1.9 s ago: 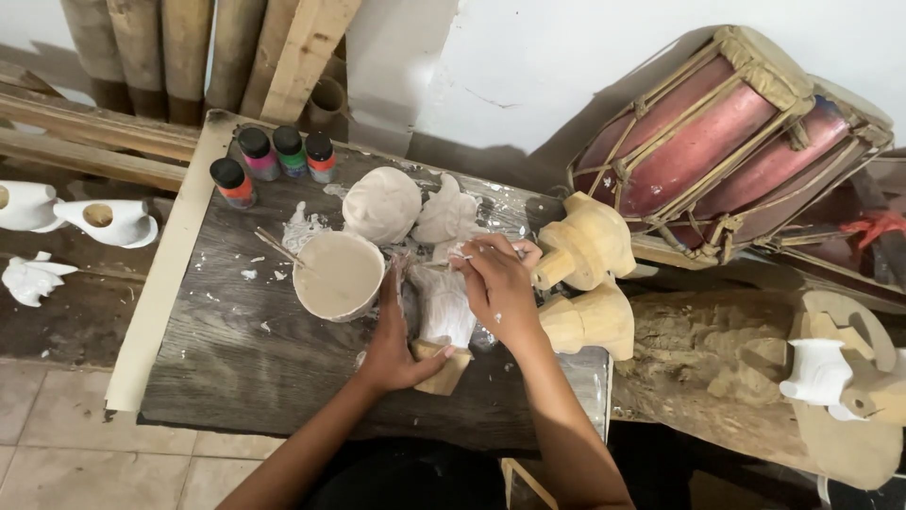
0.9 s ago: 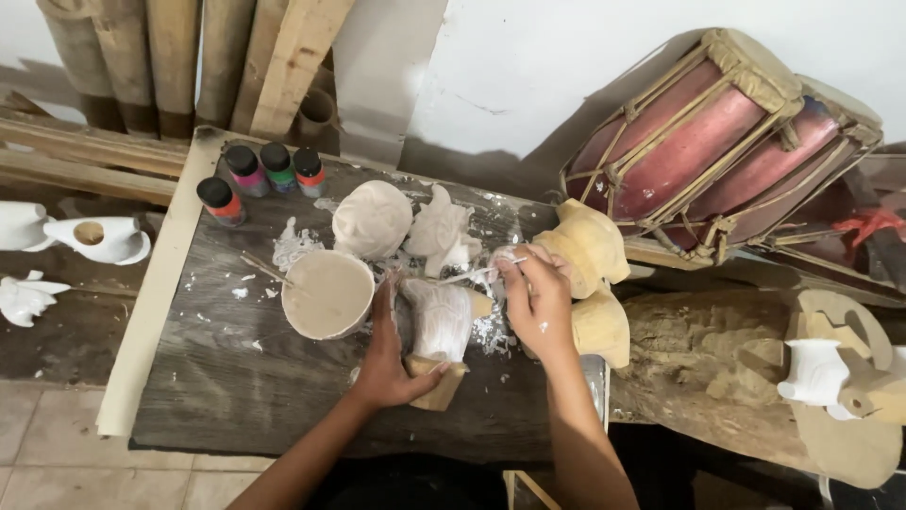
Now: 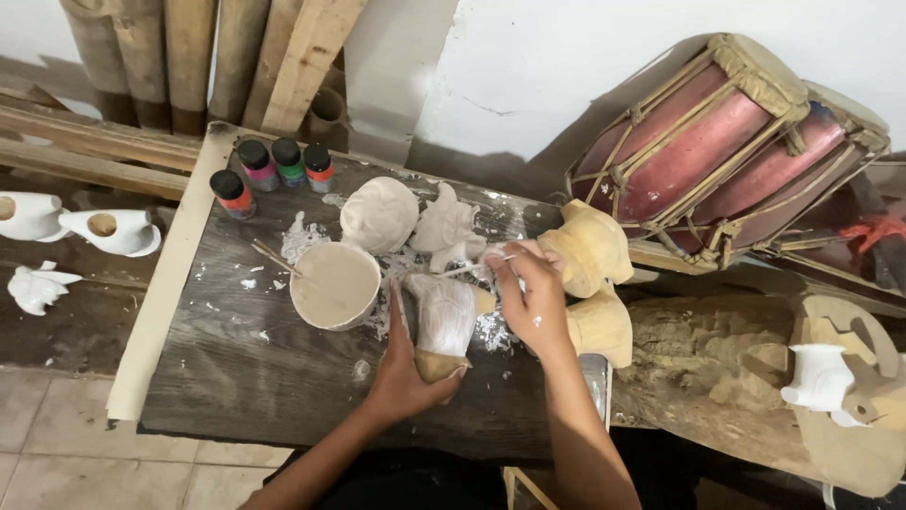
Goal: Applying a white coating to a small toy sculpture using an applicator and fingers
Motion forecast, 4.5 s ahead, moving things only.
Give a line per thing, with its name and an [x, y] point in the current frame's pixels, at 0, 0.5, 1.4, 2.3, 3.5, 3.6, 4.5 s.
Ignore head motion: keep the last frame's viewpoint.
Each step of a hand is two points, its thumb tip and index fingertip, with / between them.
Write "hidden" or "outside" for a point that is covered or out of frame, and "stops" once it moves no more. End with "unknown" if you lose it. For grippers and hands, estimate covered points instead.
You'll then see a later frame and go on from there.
thin white applicator stick: [473, 266] [473, 267] [469, 269] [447, 263] [438, 255] [469, 260] [461, 264]
left hand: [465, 371]/[392, 284] [465, 372]/[390, 284] [463, 373]/[387, 286] [453, 386]/[392, 283] [445, 385]/[396, 293] [446, 383]/[396, 291] [449, 371]/[396, 276]
right hand: [493, 261]/[485, 270] [494, 263]/[481, 268] [489, 260]/[490, 280] [481, 257]/[466, 266] [478, 228]/[463, 234] [514, 231]/[495, 234] [469, 257]/[472, 268]

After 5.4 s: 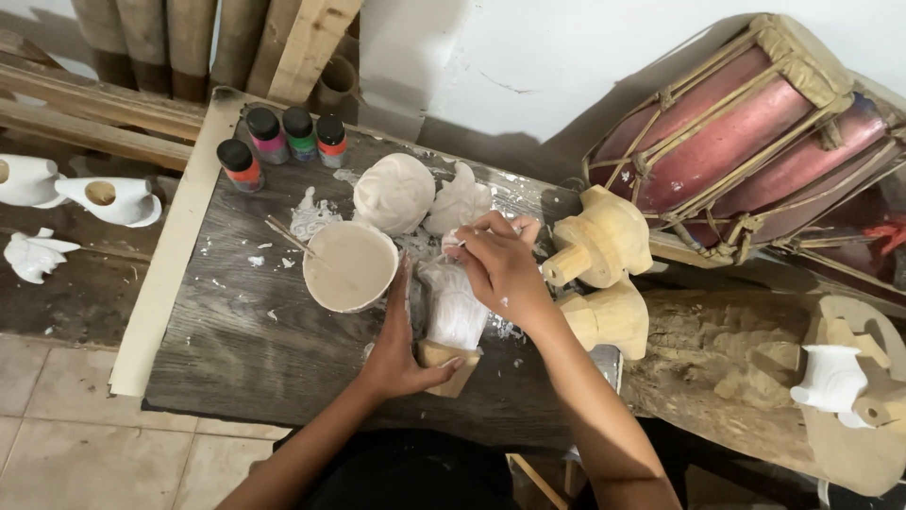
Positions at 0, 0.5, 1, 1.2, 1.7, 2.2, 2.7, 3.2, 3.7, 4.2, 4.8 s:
thin white applicator stick: [446, 252] [444, 252] [462, 242] [450, 243] [455, 244] [475, 241] [468, 243] [456, 250] [453, 253] [444, 264] [457, 247]
right hand: [455, 249]/[456, 248] [452, 254]/[453, 249] [470, 240]/[474, 244] [465, 235]/[468, 238] [471, 239]/[470, 239] [489, 237]/[485, 243] [484, 236]/[485, 242] [466, 245]/[467, 245] [456, 251]/[459, 252] [445, 264]/[444, 265] [463, 240]/[464, 239]

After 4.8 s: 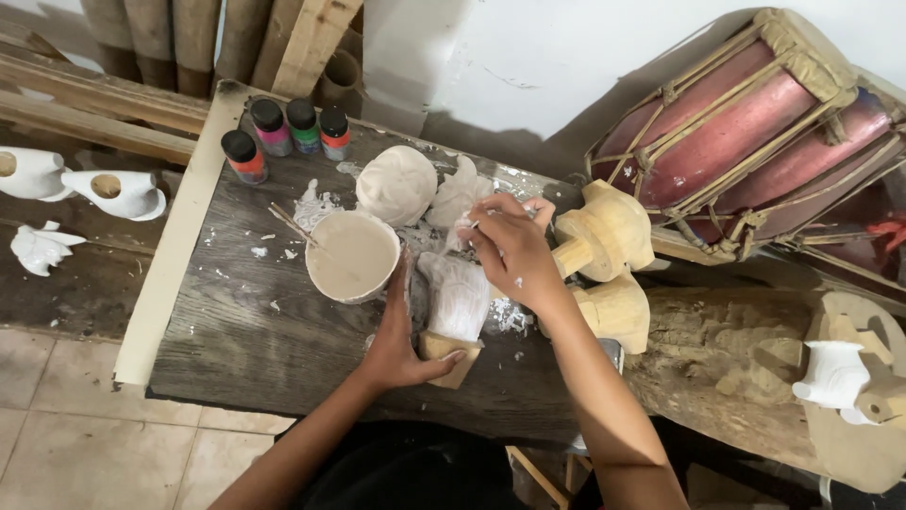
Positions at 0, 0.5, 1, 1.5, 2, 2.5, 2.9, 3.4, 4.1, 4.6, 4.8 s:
thin white applicator stick: [459, 238] [456, 231] [468, 234] [475, 237] [472, 244] [484, 261] [483, 262] [473, 261] [499, 305] [512, 287] [520, 304]
right hand: [465, 232]/[466, 230] [465, 226]/[466, 234] [472, 226]/[480, 244] [481, 228]/[482, 235] [484, 237]/[489, 251] [495, 251]/[492, 257] [485, 256]/[485, 260] [472, 264]/[475, 264] [509, 308]/[494, 315] [528, 285]/[508, 294] [535, 293]/[515, 303]

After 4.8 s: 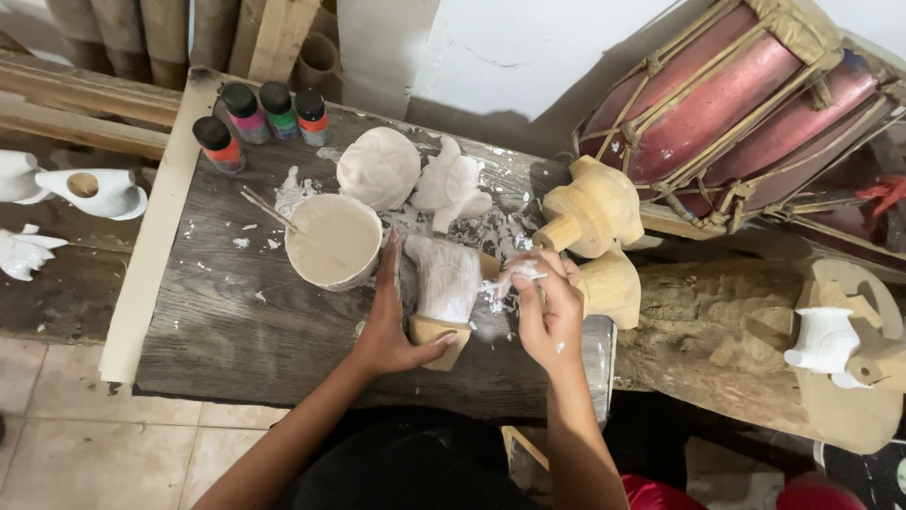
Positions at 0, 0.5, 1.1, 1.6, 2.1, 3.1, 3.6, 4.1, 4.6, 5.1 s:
thin white applicator stick: [510, 280] [511, 246] [512, 249] [509, 269] [519, 276] [526, 274] [521, 309] [525, 284] [527, 294] [337, 231]
left hand: [455, 338]/[397, 238] [453, 339]/[396, 238] [453, 340]/[395, 238] [454, 341]/[396, 238] [452, 340]/[395, 240] [454, 338]/[395, 240] [457, 338]/[397, 236] [455, 337]/[396, 238] [454, 337]/[399, 236] [453, 351]/[409, 265]
right hand: [524, 269]/[504, 280] [534, 238]/[516, 251] [536, 239]/[517, 247] [531, 253]/[508, 267] [544, 267]/[522, 273] [566, 271]/[544, 271] [567, 299]/[545, 304] [566, 280]/[542, 285] [551, 287]/[533, 294] [340, 242]/[352, 243]

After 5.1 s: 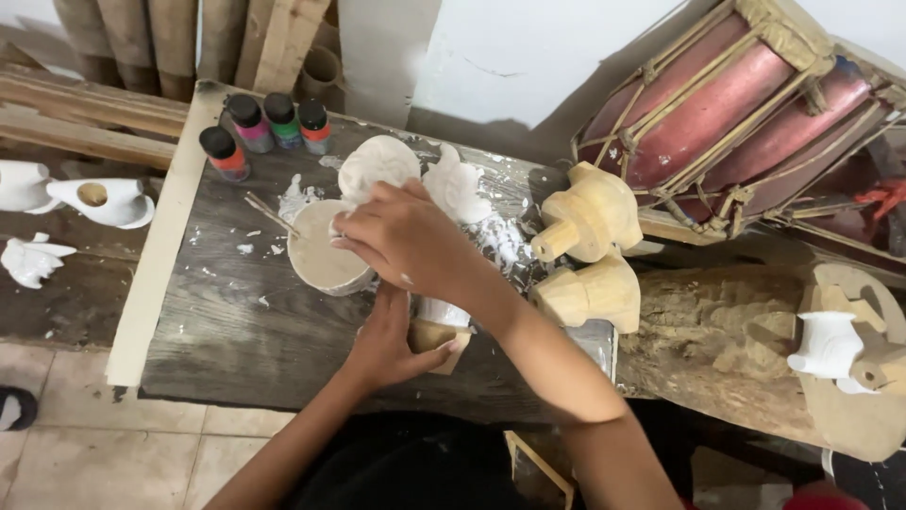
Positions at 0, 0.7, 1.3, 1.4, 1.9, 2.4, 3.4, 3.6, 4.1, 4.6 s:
white-coated wooden torso sculpture: [442, 310] [446, 302] [448, 296] [449, 294] [448, 293] [450, 296] stops
thin white applicator stick: [337, 232] [405, 221] [463, 212] [504, 225] [528, 265] [526, 288] [532, 269] [532, 259] [531, 291] [539, 279]
left hand: [453, 353]/[409, 268] [453, 387]/[422, 297] [453, 376]/[401, 248] [458, 368]/[401, 236] [455, 350]/[407, 233] [453, 349]/[406, 237] [456, 344]/[411, 238] [459, 343]/[410, 234] stops
right hand: [340, 243]/[351, 243] [324, 241]/[353, 259] [510, 192]/[493, 192] [556, 203]/[533, 206] [566, 249]/[547, 256] [565, 271]/[546, 277] [575, 258]/[558, 264] [579, 246]/[562, 251] [567, 271]/[551, 279] [576, 259]/[560, 266]

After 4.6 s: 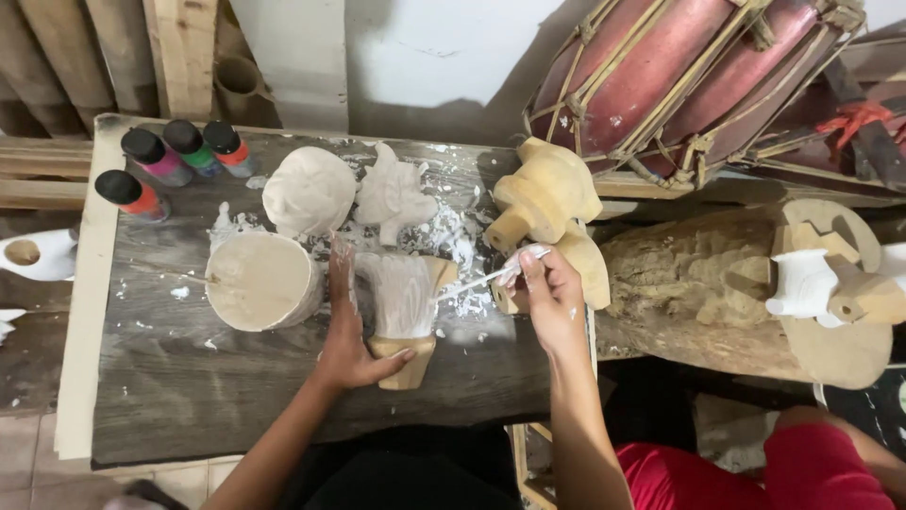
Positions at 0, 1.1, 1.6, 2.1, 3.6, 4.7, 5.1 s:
thin white applicator stick: [490, 276] [480, 294] [480, 294] [465, 253] [477, 250] [477, 254] [481, 262]
left hand: [417, 356]/[341, 248] [412, 357]/[338, 248] [413, 357]/[338, 250] [414, 359]/[338, 254] [374, 311]/[318, 260] [380, 331]/[313, 267] [428, 395]/[327, 279]
right hand: [525, 250]/[510, 259] [519, 266]/[503, 278] [514, 264]/[500, 273] [505, 225]/[490, 236] [526, 246]/[511, 248] [541, 248]/[523, 245] [542, 255]/[526, 258]

